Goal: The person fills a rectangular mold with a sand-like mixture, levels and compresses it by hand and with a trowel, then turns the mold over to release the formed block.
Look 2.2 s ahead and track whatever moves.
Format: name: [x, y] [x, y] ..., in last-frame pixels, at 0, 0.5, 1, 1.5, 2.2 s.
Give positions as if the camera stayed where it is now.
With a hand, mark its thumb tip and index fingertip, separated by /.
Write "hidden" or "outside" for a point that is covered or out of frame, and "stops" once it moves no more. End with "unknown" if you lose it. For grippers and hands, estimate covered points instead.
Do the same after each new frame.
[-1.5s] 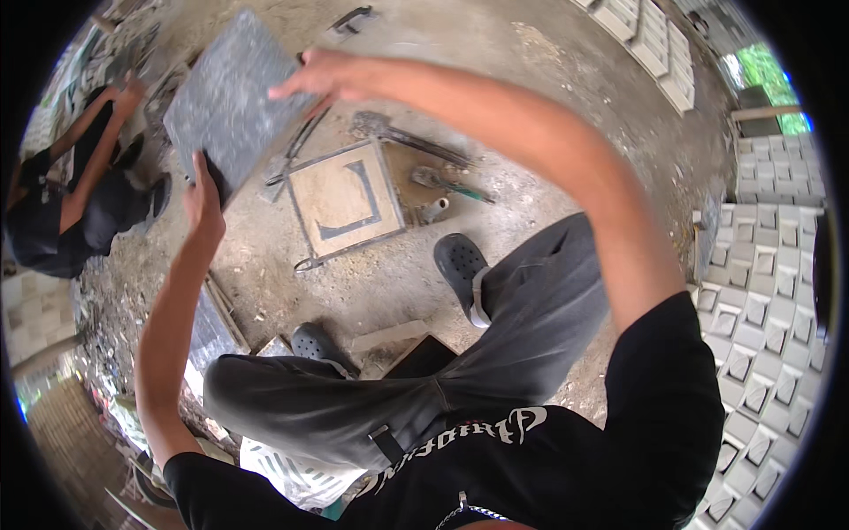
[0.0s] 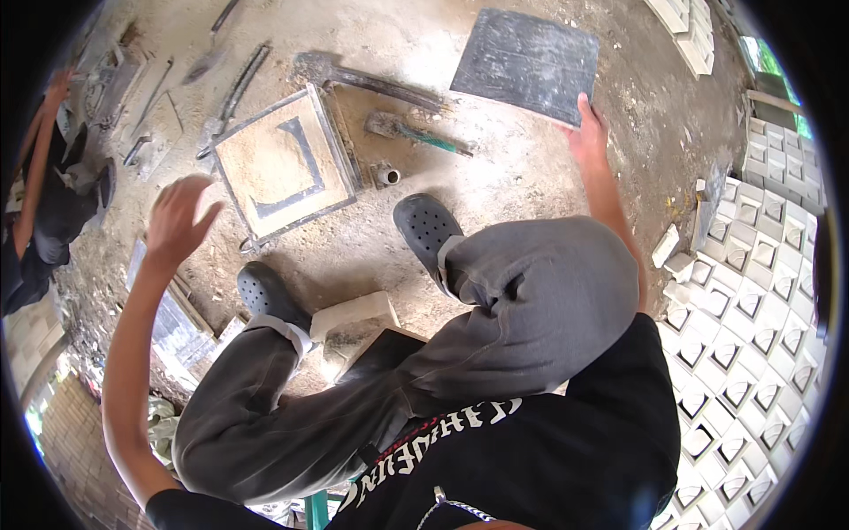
square gray plate: [525, 66] [527, 138] [517, 135] [521, 124] [521, 124]
green-handled brush: [415, 134] [415, 134] [415, 134] [406, 131] [399, 84]
left hand: [221, 209]/[213, 181] [411, 187]/[398, 176] [408, 168]/[394, 179] [410, 168]/[395, 183] [417, 145]/[405, 176]
right hand: [581, 94]/[574, 92] [557, 185]/[549, 184] [528, 177]/[536, 187] [421, 150]/[432, 135] [403, 107]/[419, 91]

